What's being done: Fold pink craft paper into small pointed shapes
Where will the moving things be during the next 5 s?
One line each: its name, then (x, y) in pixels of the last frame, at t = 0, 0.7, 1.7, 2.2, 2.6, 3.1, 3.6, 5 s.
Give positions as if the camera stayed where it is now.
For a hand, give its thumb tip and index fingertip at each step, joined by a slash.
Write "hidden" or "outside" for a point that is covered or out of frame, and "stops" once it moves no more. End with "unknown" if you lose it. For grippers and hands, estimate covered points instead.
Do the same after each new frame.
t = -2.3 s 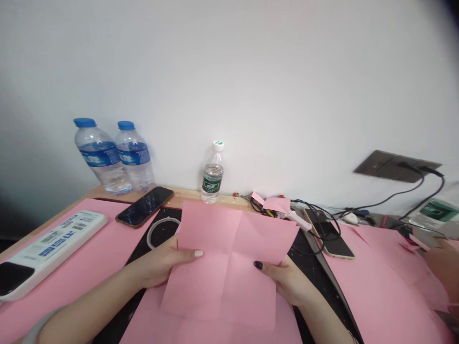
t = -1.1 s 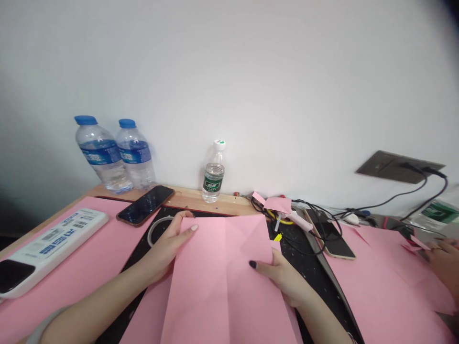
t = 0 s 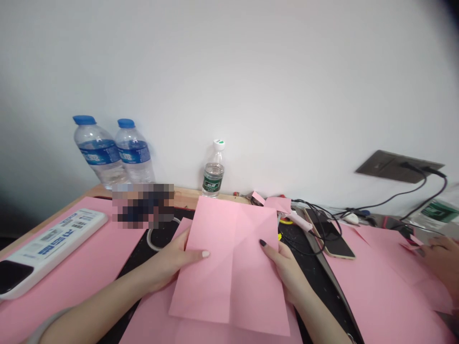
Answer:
creased pink paper square: (232, 263) (232, 273) (221, 280) (230, 249) (231, 249) (223, 276) (231, 284) (224, 289)
left hand: (209, 250)/(210, 222) (209, 255)/(220, 231) (202, 238)/(184, 251) (201, 227)/(204, 230) (200, 226)/(207, 223) (205, 242)/(207, 250) (203, 243)/(211, 222) (212, 254)/(224, 237)
right hand: (262, 239)/(256, 238) (256, 244)/(247, 236) (263, 244)/(248, 240) (260, 240)/(260, 222) (264, 238)/(261, 221) (283, 230)/(262, 239) (252, 251)/(251, 263) (242, 260)/(221, 251)

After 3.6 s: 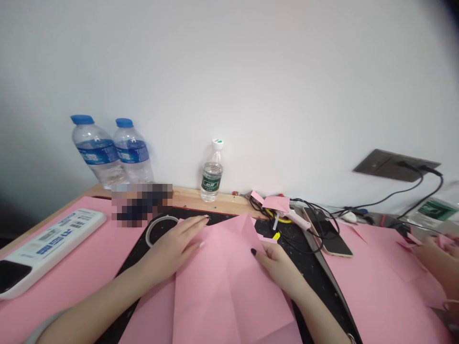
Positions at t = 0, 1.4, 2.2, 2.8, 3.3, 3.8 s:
creased pink paper square: (229, 282) (223, 288) (224, 288) (223, 287) (236, 267) (226, 255)
left hand: (202, 242)/(210, 221) (211, 252)/(223, 236) unknown
right hand: (250, 250)/(250, 261) (241, 259)/(220, 249) (242, 262)/(222, 251) (247, 253)/(235, 235) (264, 234)/(261, 236) (260, 247)/(242, 232)

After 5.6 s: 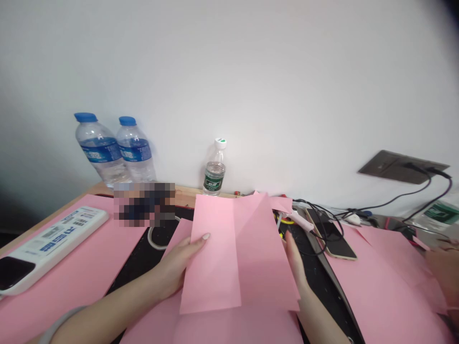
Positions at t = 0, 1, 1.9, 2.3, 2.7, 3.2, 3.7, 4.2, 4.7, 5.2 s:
creased pink paper square: (237, 253) (273, 223) (233, 270) (219, 286) (229, 285) (235, 279) (218, 305) (218, 305) (225, 297) (224, 288)
pink paper square with diagonal crease: hidden (220, 251) (226, 234) stops
left hand: (211, 236)/(219, 235) (206, 231)/(213, 228) (199, 236)/(213, 224) (201, 241)/(214, 232) (205, 242)/(208, 226) (205, 251)/(212, 230) (215, 272)/(216, 279) (221, 265)/(218, 273) (218, 258)/(222, 263) (216, 255)/(222, 259)

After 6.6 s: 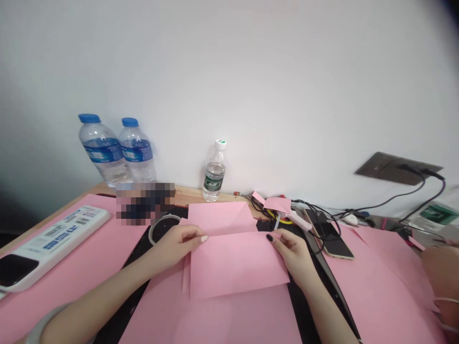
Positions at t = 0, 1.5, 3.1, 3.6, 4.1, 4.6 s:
creased pink paper square: (237, 263) (241, 247) (228, 250) (234, 250) (232, 245) (234, 226)
left hand: (207, 235)/(203, 246) (202, 234)/(206, 209) (202, 229)/(204, 224) (201, 228)/(203, 212) (206, 240)/(206, 225) (201, 239)/(205, 225)

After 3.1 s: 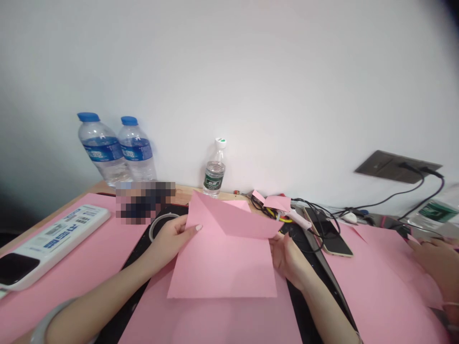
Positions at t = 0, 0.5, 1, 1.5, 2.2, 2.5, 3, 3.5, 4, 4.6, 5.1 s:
creased pink paper square: (228, 248) (235, 248) (233, 243) (234, 224) (231, 260) (227, 273) (220, 292) (232, 240) (233, 238) (229, 241) (231, 236)
left hand: (203, 227)/(204, 223) (201, 226)/(203, 211) (206, 238)/(207, 223) (201, 237)/(205, 224) (202, 233)/(198, 242) (210, 245)/(209, 245) (211, 265)/(198, 269) (206, 240)/(214, 231) (213, 252)/(226, 249) (221, 254)/(228, 256) (212, 249)/(224, 248)

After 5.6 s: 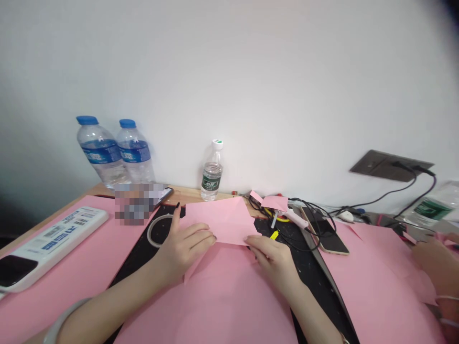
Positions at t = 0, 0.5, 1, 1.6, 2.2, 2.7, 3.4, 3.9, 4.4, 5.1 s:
creased pink paper square: (229, 234) (231, 228) (228, 215) (231, 235) (228, 243) (221, 248) (230, 227) (223, 248) (222, 281) (217, 286)
left hand: (207, 243)/(218, 243) (198, 232)/(211, 234) (183, 214)/(191, 216) (204, 226)/(209, 216) (211, 232)/(218, 229) (224, 276)/(235, 240) (212, 238)/(217, 226) (190, 222)/(196, 204) (209, 263)/(221, 236) (212, 259)/(221, 239)
right hand: (254, 247)/(245, 240) (265, 240)/(256, 236) (273, 235)/(265, 232) (261, 234)/(260, 238) (240, 258)/(244, 227) (223, 295)/(235, 231) (258, 241)/(251, 227) (259, 263)/(252, 237) (259, 288)/(248, 269) (251, 238)/(251, 236)

